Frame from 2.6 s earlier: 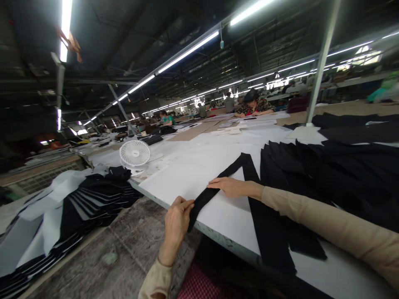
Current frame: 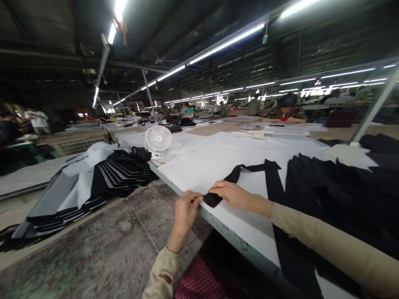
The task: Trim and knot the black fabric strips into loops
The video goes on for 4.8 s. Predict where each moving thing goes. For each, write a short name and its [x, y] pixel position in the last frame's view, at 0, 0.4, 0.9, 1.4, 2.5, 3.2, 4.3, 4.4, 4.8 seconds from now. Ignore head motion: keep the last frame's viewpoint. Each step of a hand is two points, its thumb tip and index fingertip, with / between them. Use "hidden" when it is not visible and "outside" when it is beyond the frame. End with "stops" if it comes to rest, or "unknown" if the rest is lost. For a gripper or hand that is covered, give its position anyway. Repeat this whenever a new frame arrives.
flat black fabric strip: [232, 177] [232, 177] [232, 178] [235, 177] [294, 197] stops
left hand: [200, 197]/[204, 198] [202, 195]/[203, 197] [199, 199]/[202, 202] [193, 198]/[197, 195] [305, 257]/[309, 232] [314, 266]/[292, 229] unknown
right hand: [220, 194]/[207, 195] [222, 194]/[207, 195] [223, 196]/[205, 197] [223, 198]/[201, 204] [285, 171]/[284, 165] unknown

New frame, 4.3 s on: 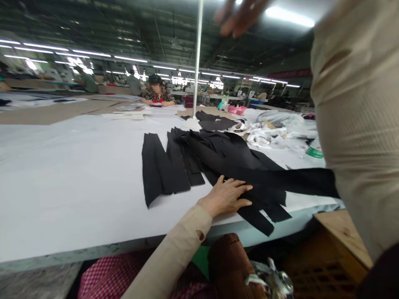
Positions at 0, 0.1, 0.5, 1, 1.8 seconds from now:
pile of black fabric strips: [234, 166] [234, 166] [234, 166] [234, 166] [217, 163]
left hand: [252, 203]/[253, 188] [251, 203]/[249, 185] [251, 196]/[253, 179] [247, 196]/[246, 181] [185, 166]/[178, 155]

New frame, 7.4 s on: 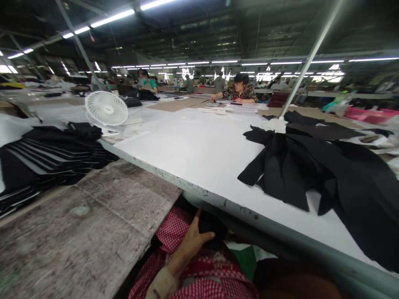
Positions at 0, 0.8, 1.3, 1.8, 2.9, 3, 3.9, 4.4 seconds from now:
long crumpled black fabric strip: [213, 226] [148, 212] [115, 212] [156, 208] [158, 224] [160, 222] [157, 224] [165, 238]
left hand: [213, 232]/[205, 208] [148, 210]/[158, 205] [133, 203]/[131, 208] [128, 219]/[138, 215] [149, 223]/[150, 227] [148, 223]/[149, 226] [157, 230]/[154, 231] [157, 245]/[152, 252]

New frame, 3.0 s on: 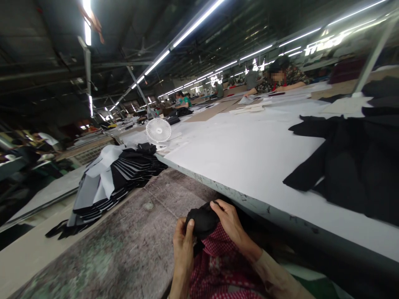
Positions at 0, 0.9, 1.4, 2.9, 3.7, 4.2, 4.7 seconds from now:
long crumpled black fabric strip: [202, 221] [199, 222] [207, 236] [173, 267] [172, 206] [178, 202] [166, 199]
left hand: [192, 220]/[194, 224] [200, 227]/[198, 228] [201, 240]/[198, 246] [127, 192]/[131, 198] [161, 185]/[162, 195] [156, 174]/[157, 175] [133, 173]/[146, 174]
right hand: [211, 203]/[216, 214] [210, 204]/[211, 211] [208, 207]/[215, 212] [185, 242]/[191, 243] [171, 213]/[178, 219] [179, 219]/[182, 223] [189, 202]/[187, 200]

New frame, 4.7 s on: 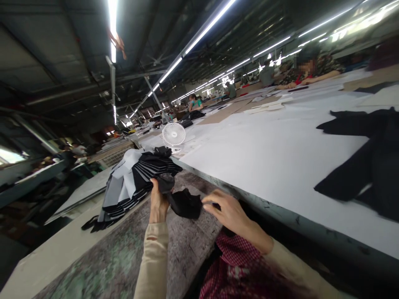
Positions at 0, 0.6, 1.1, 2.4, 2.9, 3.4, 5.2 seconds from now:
long crumpled black fabric strip: [183, 203] [181, 211] [188, 211] [176, 240] [178, 213] [198, 190] hidden
right hand: [206, 207]/[204, 205] [186, 228]/[190, 231] [197, 237]/[204, 248] [197, 274]/[207, 293] [205, 184]/[206, 194] [201, 185]/[204, 191] [328, 107]/[357, 119]

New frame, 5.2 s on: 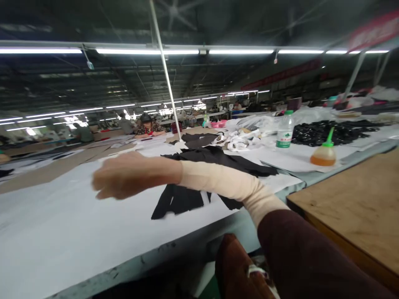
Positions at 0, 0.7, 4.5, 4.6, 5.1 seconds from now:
small thread snips: hidden [268, 164] outside outside outside
right hand: [92, 174]/[101, 183] [266, 159]/[270, 157] outside outside outside

